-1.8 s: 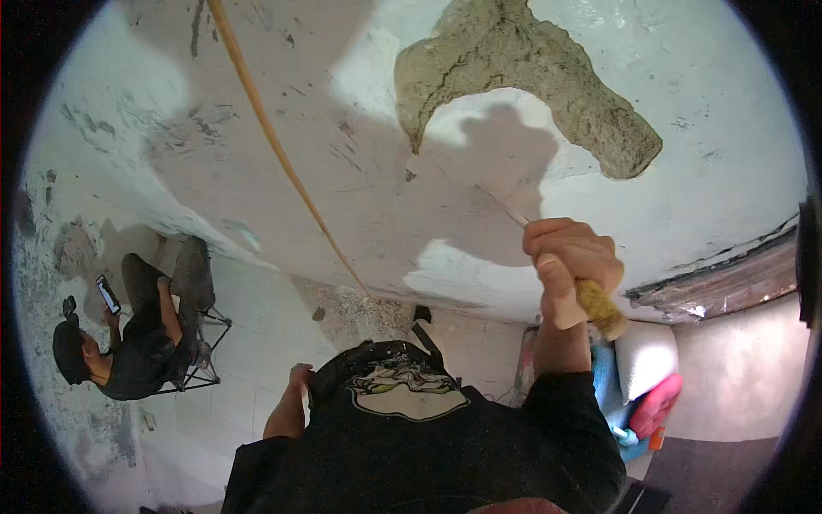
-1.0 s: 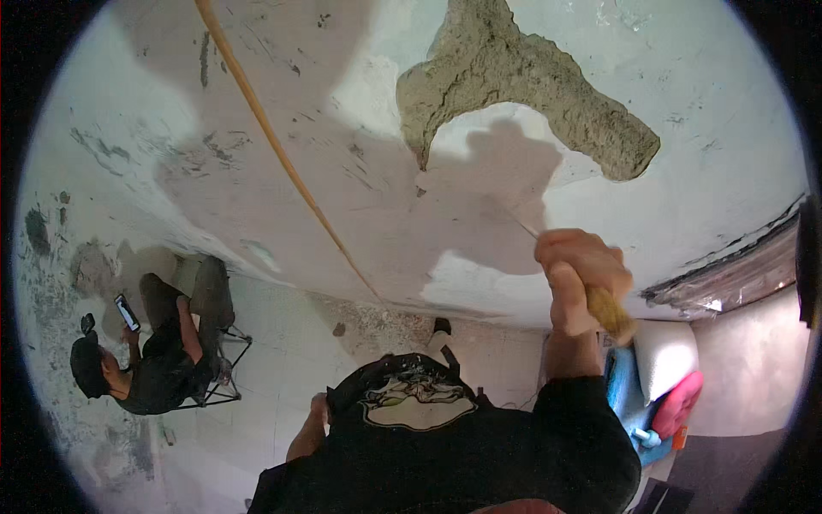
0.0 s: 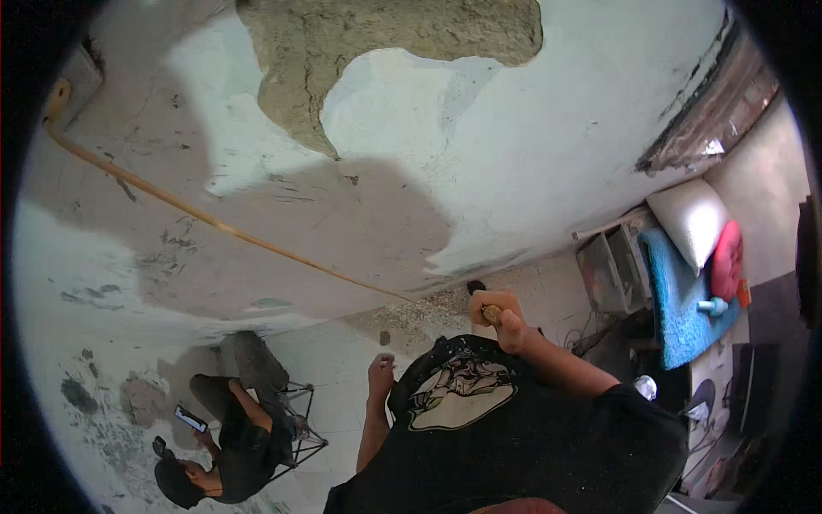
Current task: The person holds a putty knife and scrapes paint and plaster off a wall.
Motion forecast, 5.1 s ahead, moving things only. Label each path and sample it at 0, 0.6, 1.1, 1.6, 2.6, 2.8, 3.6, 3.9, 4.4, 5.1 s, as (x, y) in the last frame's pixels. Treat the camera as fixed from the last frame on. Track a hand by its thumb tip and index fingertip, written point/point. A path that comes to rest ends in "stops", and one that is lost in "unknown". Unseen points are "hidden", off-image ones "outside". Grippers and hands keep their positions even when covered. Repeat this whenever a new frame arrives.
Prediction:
putty knife with wooden handle: (488, 312) (473, 313) (523, 186) (487, 156) (473, 169) (478, 170) (506, 161) (520, 152) (497, 166) (483, 173)
left hand: (391, 360)/(391, 357) (408, 349)/(405, 337) (394, 390)/(395, 390) (387, 399)/(387, 393) (397, 395)/(395, 389) (403, 399)/(400, 393) (396, 393)/(398, 391) (401, 393)/(402, 390) (409, 404)/(408, 401) (398, 394)/(400, 392)
right hand: (494, 315)/(483, 320) (474, 303)/(472, 299) (611, 130)/(581, 163) (485, 136)/(490, 164) (480, 204)/(519, 210) (489, 225)/(534, 223) (495, 195)/(537, 204) (530, 189)/(551, 195) (504, 186)/(534, 196) (494, 193)/(514, 198)

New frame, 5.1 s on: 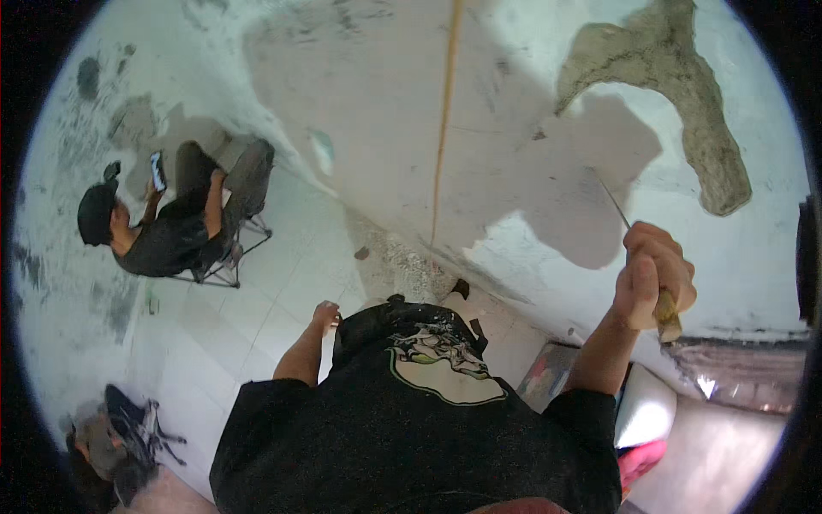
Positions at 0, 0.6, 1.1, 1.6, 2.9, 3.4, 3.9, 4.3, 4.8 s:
putty knife with wooden handle: (636, 238) (553, 270) (567, 267) (566, 248) (666, 252) (672, 256) (678, 270) (655, 226) (655, 236)
left hand: (335, 304)/(338, 304) (330, 322)/(332, 323) (329, 319)/(332, 319) (331, 330)/(333, 330) (332, 313)/(339, 316) (332, 316)/(335, 316) (328, 306)/(334, 309) stops
right hand: (632, 257)/(632, 272) (570, 286)/(567, 286) (592, 254)/(592, 273) (601, 241)/(596, 262) (673, 342)/(654, 323) (672, 342)/(656, 328) (686, 351)/(667, 333) (670, 289)/(653, 291) (671, 312)/(653, 304)

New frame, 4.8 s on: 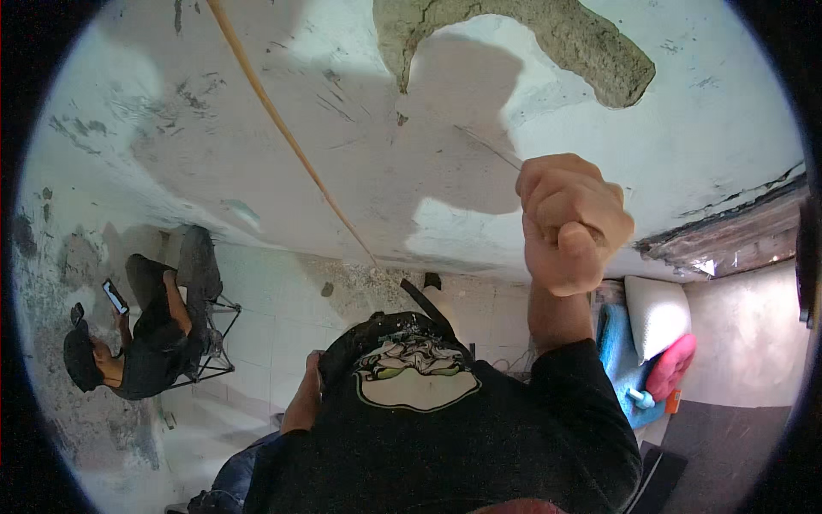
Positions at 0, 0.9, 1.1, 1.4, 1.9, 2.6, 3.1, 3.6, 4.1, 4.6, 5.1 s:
putty knife with wooden handle: (527, 175) (527, 178) (516, 173) (517, 171) (504, 164) (521, 159) (522, 180) (525, 181) (558, 184) (552, 177) (537, 186)
right hand: (573, 246)/(562, 241) (583, 284)/(564, 254) (556, 243)/(553, 236) (541, 259)/(550, 247) (564, 225)/(559, 221) (551, 193)/(557, 201) (555, 262)/(547, 247) (558, 248)/(559, 242) (580, 238)/(576, 233) (591, 262)/(575, 253) (562, 263)/(560, 256)

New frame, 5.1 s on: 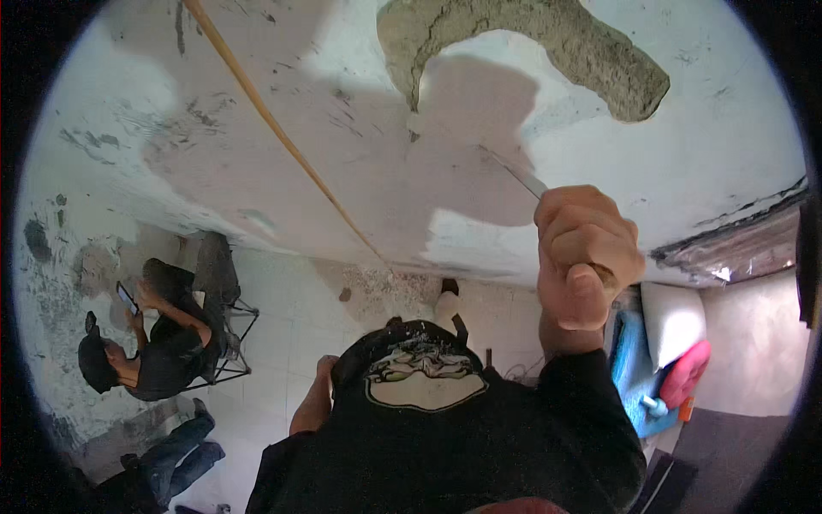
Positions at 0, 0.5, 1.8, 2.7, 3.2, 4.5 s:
putty knife with wooden handle: (546, 199) (500, 171) (538, 176) (533, 171) (520, 178) (511, 176)
right hand: (575, 279)/(572, 268) (526, 234)/(533, 240) (560, 255)/(561, 246) (547, 241)/(554, 239) (527, 227)/(544, 228) (487, 227)/(513, 231)

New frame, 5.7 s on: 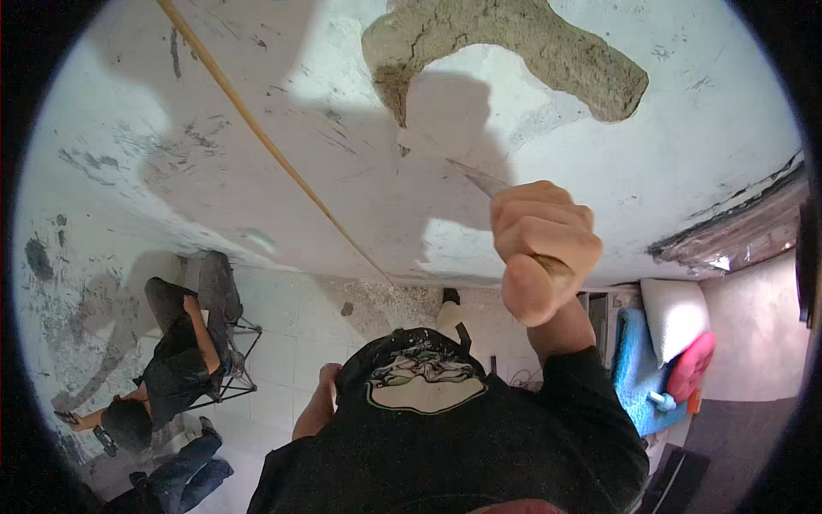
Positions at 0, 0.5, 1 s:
putty knife with wooden handle: (501, 195) (519, 190) (524, 216)

